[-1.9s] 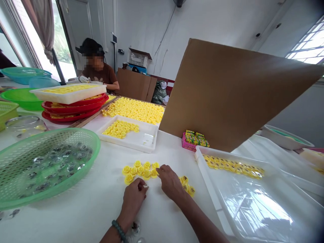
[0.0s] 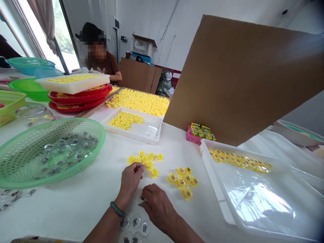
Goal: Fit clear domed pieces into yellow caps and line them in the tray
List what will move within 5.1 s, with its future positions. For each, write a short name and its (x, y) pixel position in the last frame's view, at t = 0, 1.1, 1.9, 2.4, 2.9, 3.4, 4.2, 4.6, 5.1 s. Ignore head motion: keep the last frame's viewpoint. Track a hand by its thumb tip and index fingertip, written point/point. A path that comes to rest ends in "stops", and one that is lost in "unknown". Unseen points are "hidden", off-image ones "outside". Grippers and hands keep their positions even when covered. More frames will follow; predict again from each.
yellow plastic cap: (154, 173) (154, 173) (158, 175) (157, 189) (157, 189) (159, 190) (161, 190) (160, 192) (160, 194)
clear printed dome: (143, 200) (161, 187) (169, 189) (169, 194) (170, 193) (160, 188) (161, 189) (160, 190) (160, 192)
left hand: (145, 166)/(144, 169) (162, 187)/(160, 189) (161, 177)/(158, 173) (149, 195)/(159, 187) (156, 193)/(160, 186) (153, 188)/(161, 177) (156, 188)/(161, 183) (156, 189)/(162, 182) (160, 190)/(160, 182)
right hand: (142, 203)/(140, 202) (165, 186)/(163, 189) (168, 193)/(167, 186) (168, 200)/(168, 190) (171, 198)/(168, 189) (166, 192)/(158, 188) (165, 192)/(159, 189) (163, 193)/(159, 194) (162, 194)/(159, 194)

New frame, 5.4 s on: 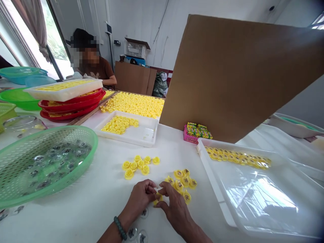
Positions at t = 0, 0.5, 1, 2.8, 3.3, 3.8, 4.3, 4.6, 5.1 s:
yellow plastic cap: (158, 198) (164, 186) (166, 184) hidden hidden hidden hidden hidden hidden
yellow plastic cap: (156, 161) (156, 161) (154, 161) hidden hidden (153, 197) (152, 193) stops
clear printed dome: (158, 197) (164, 185) (167, 183) hidden hidden hidden hidden hidden hidden
clear printed dome: hidden hidden hidden hidden hidden hidden (161, 189) (155, 191) (153, 193)
left hand: (160, 196)/(157, 189) (154, 188)/(154, 187) (148, 182)/(148, 183) unknown
right hand: (161, 202)/(160, 187) (169, 190)/(163, 183) (160, 161)/(154, 160) unknown

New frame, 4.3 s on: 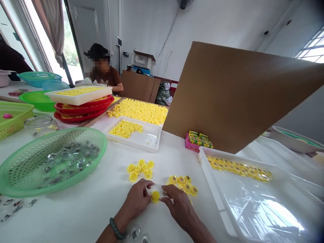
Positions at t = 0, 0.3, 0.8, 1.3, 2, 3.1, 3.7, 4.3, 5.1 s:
yellow plastic cap: (148, 173) (148, 173) (148, 173) (148, 173) (148, 173) (152, 191) (151, 194) (152, 193) (155, 190)
clear printed dome: (165, 193) (158, 195) (156, 197) hidden hidden hidden hidden hidden hidden
clear printed dome: hidden hidden hidden hidden hidden hidden hidden (146, 238) (161, 199)
left hand: (151, 196)/(155, 187) (150, 196)/(155, 195) (152, 195)/(155, 194) (145, 186)/(147, 187) (138, 184)/(140, 182) (154, 195)/(153, 190) (153, 195)/(153, 190) (153, 195)/(153, 190) (161, 198)/(160, 199)
right hand: (164, 197)/(161, 189) (161, 199)/(156, 196) (158, 198)/(158, 201) (159, 169)/(153, 163) (156, 186)/(149, 181) outside outside (148, 238)/(144, 235) (165, 195)/(165, 199)

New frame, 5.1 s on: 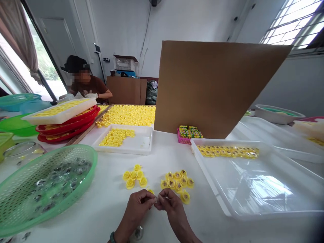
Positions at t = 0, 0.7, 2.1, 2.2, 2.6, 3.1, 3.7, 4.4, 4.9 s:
yellow plastic cap: (151, 192) (151, 192) (151, 195) (154, 197) (155, 199) (154, 199) (155, 199) (156, 203) (157, 205)
left hand: (157, 199)/(156, 200) (157, 198)/(155, 198) (145, 198)/(150, 189) (146, 200)/(151, 193) (148, 200)/(153, 197) (150, 197)/(154, 196) (150, 198)/(154, 196) (151, 200)/(155, 197) (157, 199)/(155, 198)
right hand: (159, 195)/(161, 199) (161, 195)/(161, 195) (159, 203)/(159, 196) (159, 204)/(158, 196) (160, 205)/(156, 198) (160, 201)/(152, 199) (159, 199)/(153, 201) (158, 202)/(155, 199) (158, 205)/(156, 205)

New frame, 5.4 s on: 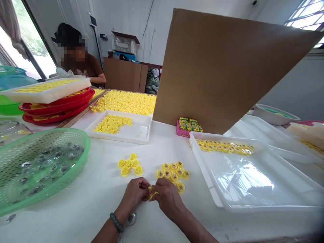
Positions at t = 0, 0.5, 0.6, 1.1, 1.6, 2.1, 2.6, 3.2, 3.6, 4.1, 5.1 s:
yellow plastic cap: (138, 171) (138, 171) (138, 171) (138, 171) (139, 172) (140, 173) (141, 182) (138, 184) (136, 186) (136, 186) (141, 184)
clear printed dome: (131, 219) (131, 219) (131, 219) (131, 219) (131, 219) (131, 219) (152, 193) (145, 180) (142, 179) (138, 173) (143, 181)
left hand: (152, 191)/(151, 189) (130, 171)/(130, 171) (128, 170)/(128, 170) (131, 177)/(138, 164) (136, 178)/(141, 166) (137, 177)/(143, 169) (140, 183)/(147, 175) (144, 181)/(145, 180) (142, 182)/(144, 179) (136, 172)/(138, 171) (140, 183)/(144, 180)
right hand: (154, 193)/(151, 195) (151, 179)/(148, 183) (149, 178)/(145, 184) (145, 173)/(139, 174) (136, 212)/(128, 212) (143, 212)/(137, 215) (151, 190)/(151, 186) (146, 178)/(146, 180) (149, 181)/(142, 176) (140, 176)/(136, 169) (147, 182)/(144, 187)

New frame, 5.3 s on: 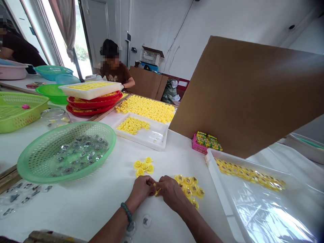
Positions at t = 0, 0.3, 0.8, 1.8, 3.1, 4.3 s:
yellow plastic cap: (140, 173) (140, 173) (141, 174) hidden hidden (152, 186)
clear printed dome: (146, 221) (146, 221) (146, 221) (163, 192) (162, 187) (158, 184)
left hand: (156, 187)/(156, 186) (156, 185)/(157, 183) (141, 175)/(142, 171) (162, 188)/(163, 190) (162, 189)/(160, 184) (148, 180)/(151, 178)
right hand: (161, 189)/(157, 193) (162, 188)/(159, 193) (155, 209)/(149, 203) (167, 192)/(164, 198) (166, 185)/(164, 183) (160, 185)/(156, 180)

